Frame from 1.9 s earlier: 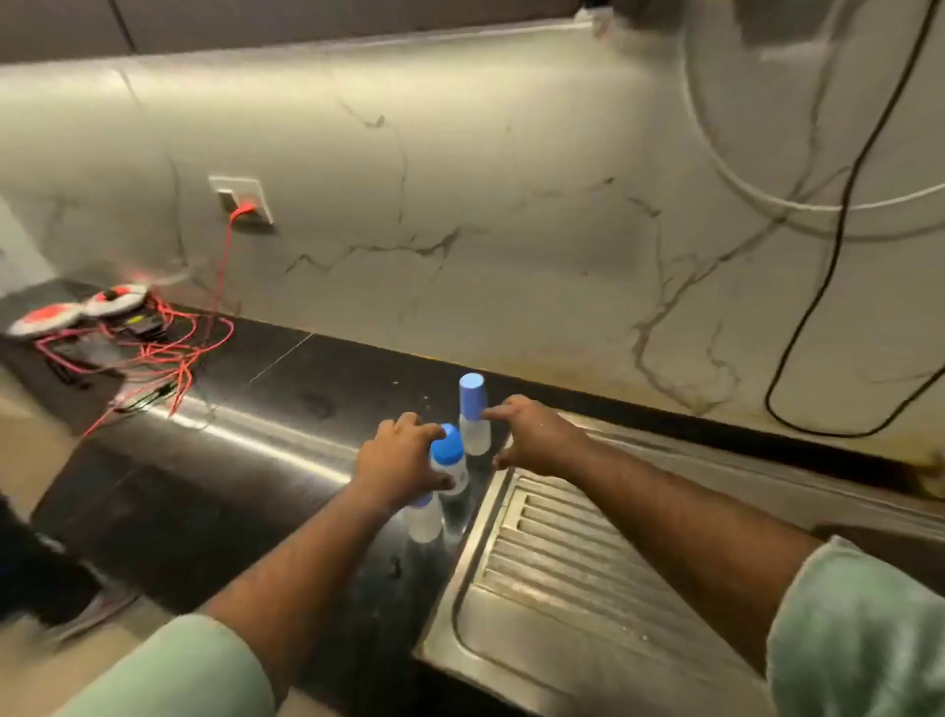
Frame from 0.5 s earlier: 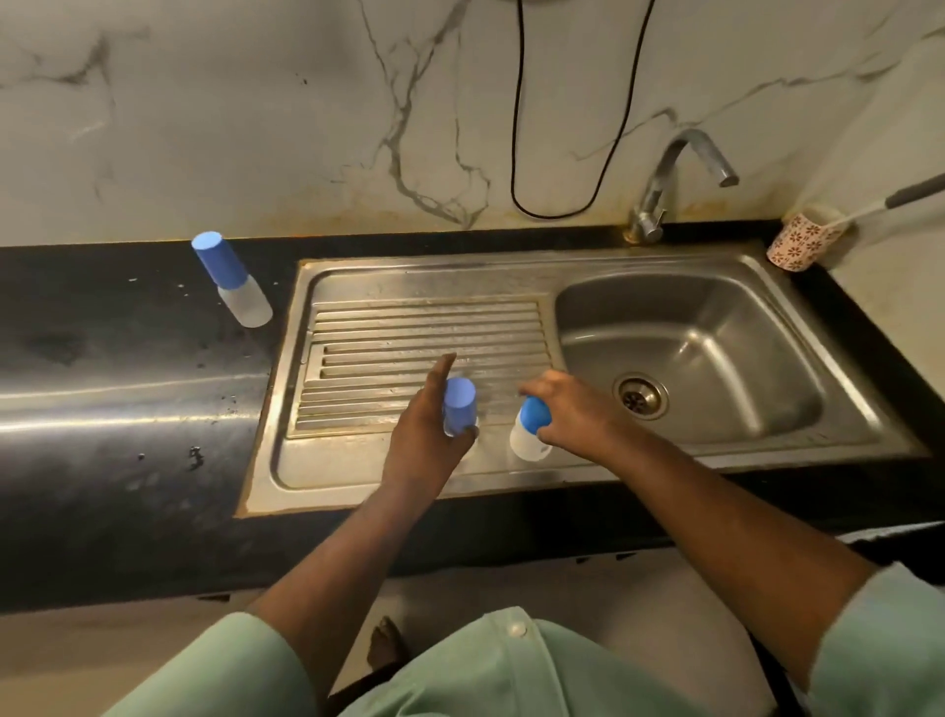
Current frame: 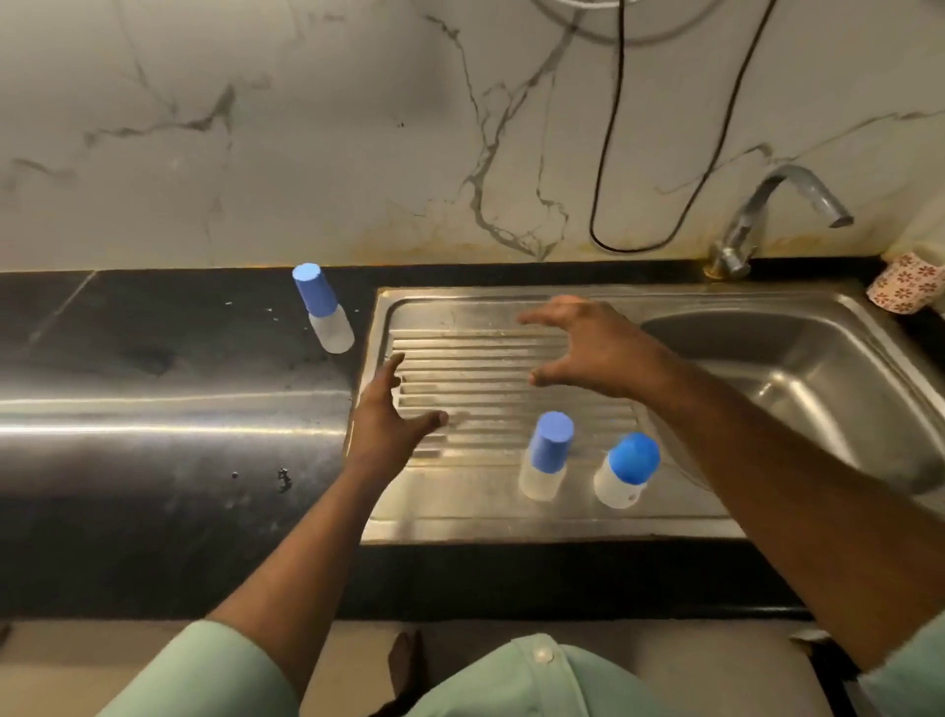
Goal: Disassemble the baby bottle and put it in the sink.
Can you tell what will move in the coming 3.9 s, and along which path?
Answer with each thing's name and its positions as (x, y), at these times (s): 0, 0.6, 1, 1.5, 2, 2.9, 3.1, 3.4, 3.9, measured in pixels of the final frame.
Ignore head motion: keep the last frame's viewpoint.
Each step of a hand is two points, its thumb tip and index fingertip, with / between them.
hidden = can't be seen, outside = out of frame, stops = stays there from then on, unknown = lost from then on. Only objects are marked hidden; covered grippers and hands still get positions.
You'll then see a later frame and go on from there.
clear baby bottle body: (332, 330) (328, 322) (404, 251) (822, 343) (800, 403) (823, 403) (830, 399) (863, 399) (783, 401)
tall periwinkle bottle cap: (314, 288) (306, 279) (401, 198) outside (888, 422) (910, 426) stops
periwinkle screw ring: hidden hidden hidden (858, 302) (815, 384) (865, 389) (868, 382) (906, 365) (873, 362)
clear silicone nipple: hidden hidden hidden (902, 271) (825, 364) (889, 361) (905, 360) (930, 359) (905, 355)
left hand: (446, 416)/(404, 355) (340, 322)/(322, 302) (431, 253)/(405, 223) (873, 352)/(843, 290) (827, 412)/(812, 381) (842, 422)/(808, 358) (863, 414)/(804, 380) (899, 361)/(879, 409) (810, 422)/(769, 412)
right hand: (529, 379)/(513, 312) (301, 303)/(318, 253) (379, 215)/(399, 178) outside (871, 440)/(866, 424) (844, 361)/(830, 391) (846, 375)/(839, 386) (882, 385)/(868, 360) (859, 384)/(843, 347)

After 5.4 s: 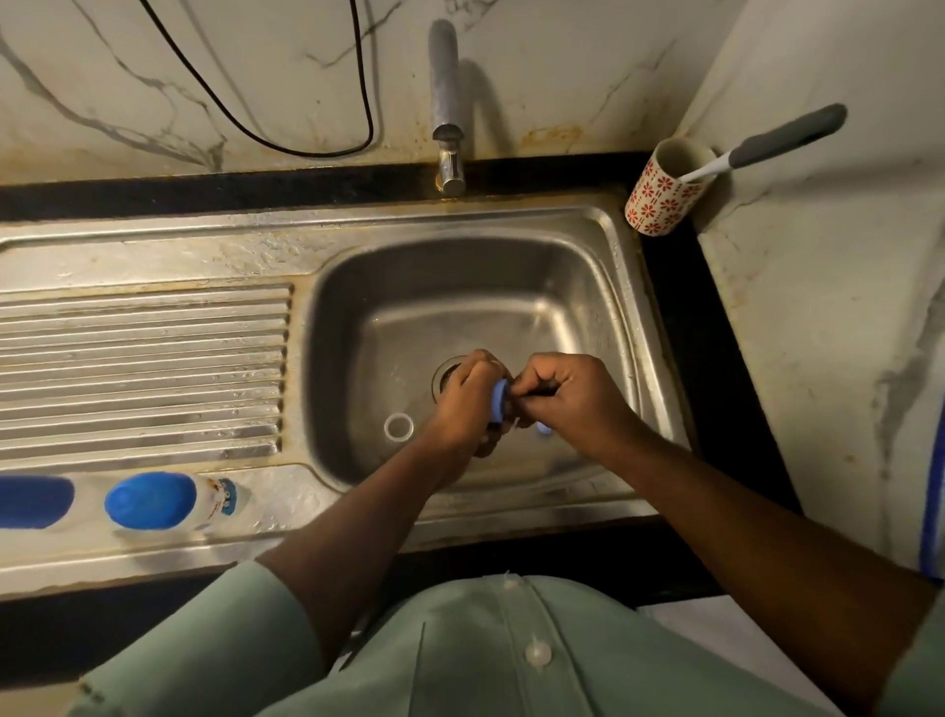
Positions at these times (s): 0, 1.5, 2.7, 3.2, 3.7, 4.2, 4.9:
periwinkle screw ring: (501, 401) (506, 453) stops
clear silicone nipple: (520, 396) (463, 428) stops
printed baby bottle body: (213, 498) (213, 498) (190, 519) (276, 454) (430, 386) (450, 352) (426, 365)
blue domed bottle cap: (151, 501) (151, 501) (140, 504) (259, 432) (530, 300) (532, 374) hidden
sky-blue screw ring: hidden hidden hidden hidden (420, 362) (466, 335) (455, 334)
clear silicone nipple: hidden hidden hidden hidden (414, 345) (479, 321) hidden
left hand: (492, 375)/(509, 394) (474, 432)/(474, 400) (221, 519)/(158, 473) (308, 456)/(252, 401) (450, 394)/(417, 349) (470, 369)/(459, 314) (434, 323)/(423, 335)
right hand: (512, 404)/(515, 401) (521, 408)/(508, 408) (115, 560)/(124, 456) (242, 453)/(247, 402) (527, 294)/(549, 274) (535, 377)/(528, 362) (441, 298)/(470, 342)

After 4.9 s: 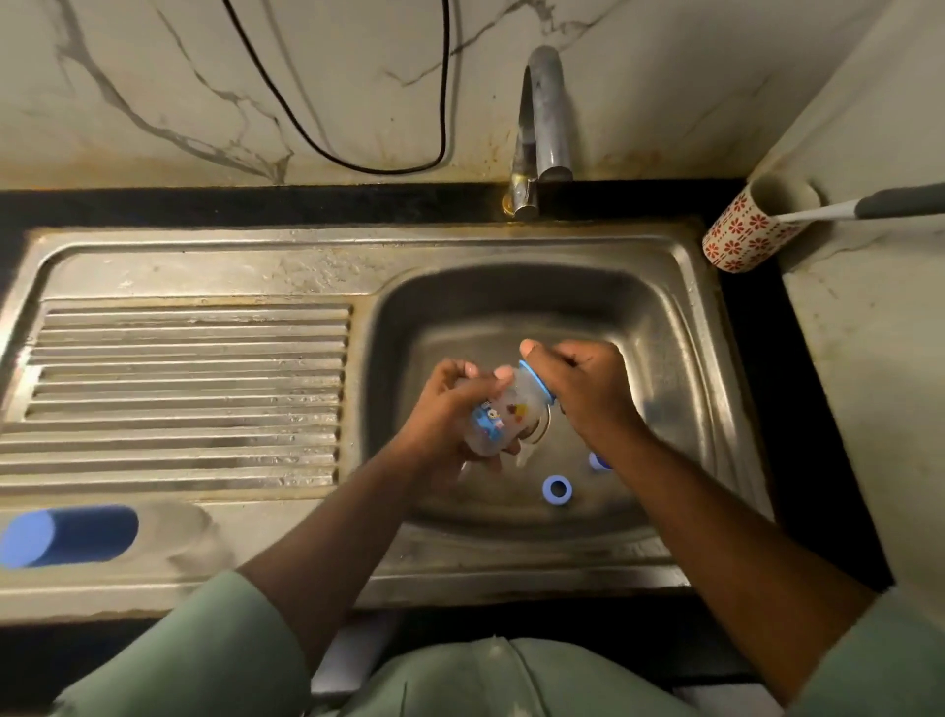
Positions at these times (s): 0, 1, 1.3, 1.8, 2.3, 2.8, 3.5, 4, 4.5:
printed baby bottle body: (503, 414) (427, 345) (432, 349) (439, 356) stops
sky-blue screw ring: (536, 381) (512, 401) (507, 392) (511, 453) (534, 466) (528, 439) (547, 436) (538, 401) (555, 370)
clear silicone nipple: hidden (536, 397) (532, 394) (537, 406) (542, 420) (547, 434) (529, 429) (518, 426) (471, 391)
left hand: (519, 373)/(497, 376) (442, 375)/(444, 329) (475, 328)/(468, 351) (503, 414)/(523, 450) (527, 432)/(549, 468) (530, 410)/(552, 441) (547, 407)/(576, 443) (521, 391)/(547, 413) (478, 391)/(468, 388)
right hand: (524, 343)/(551, 391) (514, 416)/(523, 383) (521, 411)/(523, 372) (516, 441)/(535, 441) (552, 452)/(553, 454) (537, 431)/(532, 413) (551, 432)/(558, 412) (526, 420)/(542, 396) (542, 390)/(551, 348)

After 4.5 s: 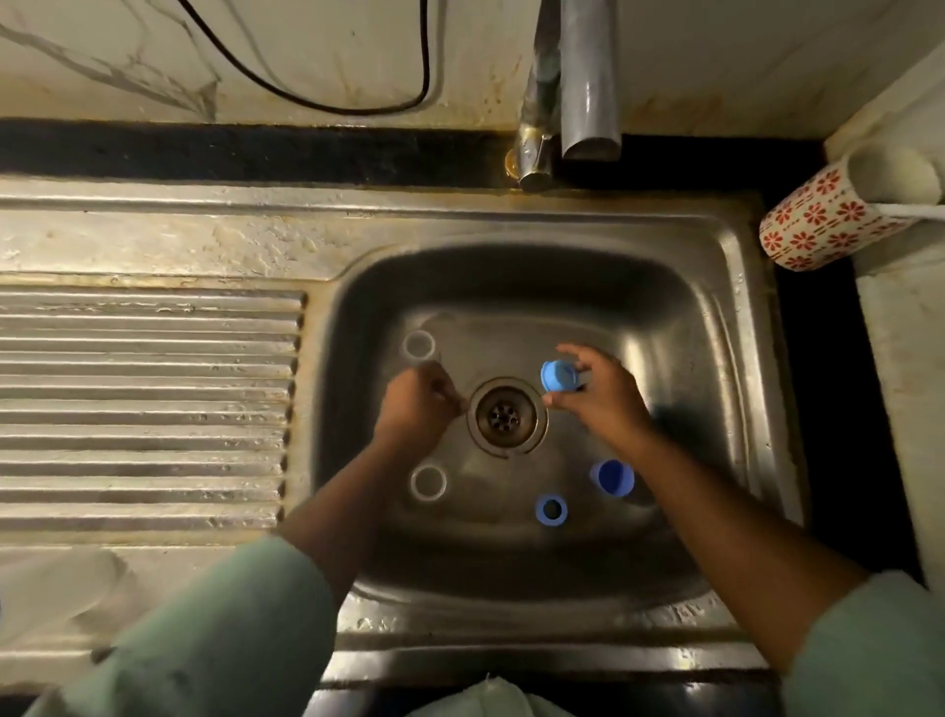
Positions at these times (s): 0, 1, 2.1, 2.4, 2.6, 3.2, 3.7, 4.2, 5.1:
clear baby bottle body: (59, 587) (59, 587) (261, 546) (435, 439) (451, 396) (446, 381) (446, 464) (235, 515) (556, 443)
tall periwinkle bottle cap: outside outside (290, 541) (592, 396) (567, 361) (535, 338) stops
periwinkle screw ring: hidden hidden (270, 537) (450, 416) (466, 371) (479, 363) (494, 456) (384, 467) (643, 491)
clear silicone nipple: hidden hidden hidden (461, 402) (474, 356) (507, 353) (482, 392) (432, 471) (679, 514)
left hand: (463, 402)/(451, 399) (298, 504)/(306, 487) (300, 595)/(275, 504) (469, 463)/(451, 409) (481, 414)/(468, 356) (470, 411)/(448, 344) (491, 516)/(487, 456) (242, 531)/(258, 463) (555, 475)/(565, 426)
right hand: (541, 403)/(555, 350) (420, 517)/(435, 525) (228, 588)/(273, 544) (569, 418)/(581, 412) (566, 382)/(574, 337) (540, 305)/(540, 302) (476, 400)/(504, 449) (388, 504)/(380, 429) (625, 502)/(661, 463)

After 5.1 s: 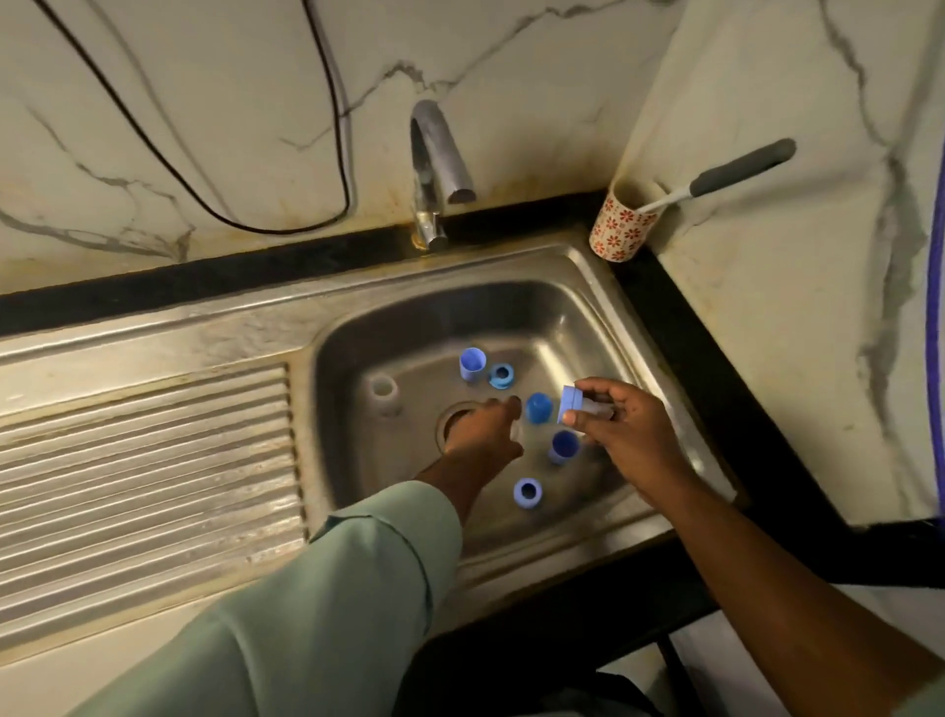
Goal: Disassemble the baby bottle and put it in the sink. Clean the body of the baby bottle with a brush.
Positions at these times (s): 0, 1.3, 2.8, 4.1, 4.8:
printed baby bottle body: (384, 393) (384, 393) (384, 393) hidden (405, 369)
clear baby bottle body: (512, 426) hidden (525, 443) stops
periwinkle screw ring: (570, 405) (488, 435) (531, 367) stops
clear silicone nipple: (596, 409) hidden hidden (441, 374) (441, 374)
white bottle brush with grey handle: (687, 191) (687, 191) (687, 191) (673, 188) (552, 360)
left hand: (519, 447)/(514, 410) (474, 414)/(494, 439) (437, 355)/(436, 342) (458, 361)/(452, 333) (418, 375)/(392, 361)
right hand: (562, 416)/(574, 383) (502, 438)/(509, 446) (534, 372)/(533, 354) (740, 166)/(737, 161) (564, 368)/(559, 357)

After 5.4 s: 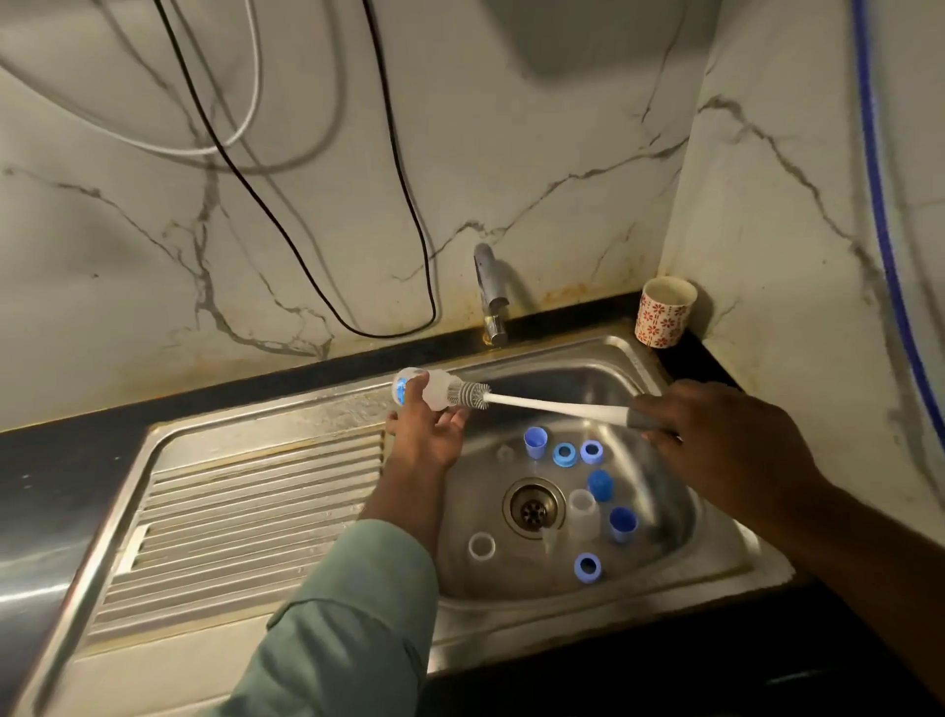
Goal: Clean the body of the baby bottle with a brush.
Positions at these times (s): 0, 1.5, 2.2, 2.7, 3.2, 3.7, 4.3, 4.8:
printed baby bottle body: (428, 389) (405, 367) (416, 394) (397, 360) (398, 337) (381, 360) (395, 364) (404, 352)
white bottle brush with grey handle: (620, 415) (565, 412) (561, 447) (537, 451) (520, 430) (489, 466) (518, 430) (569, 371)
left hand: (436, 375)/(419, 394) (402, 358)/(395, 368) (379, 340)/(425, 375) (396, 327)/(376, 339) (410, 308)/(381, 311) (376, 322)/(356, 330) (373, 335)/(378, 335) (393, 318)/(395, 325)
right hand: (639, 425)/(624, 408) (566, 418)/(596, 450) (549, 452)/(581, 480) (518, 452)/(526, 470) (501, 426)/(499, 441) (464, 473)/(459, 485) (507, 418)/(510, 445) (556, 369)/(543, 360)

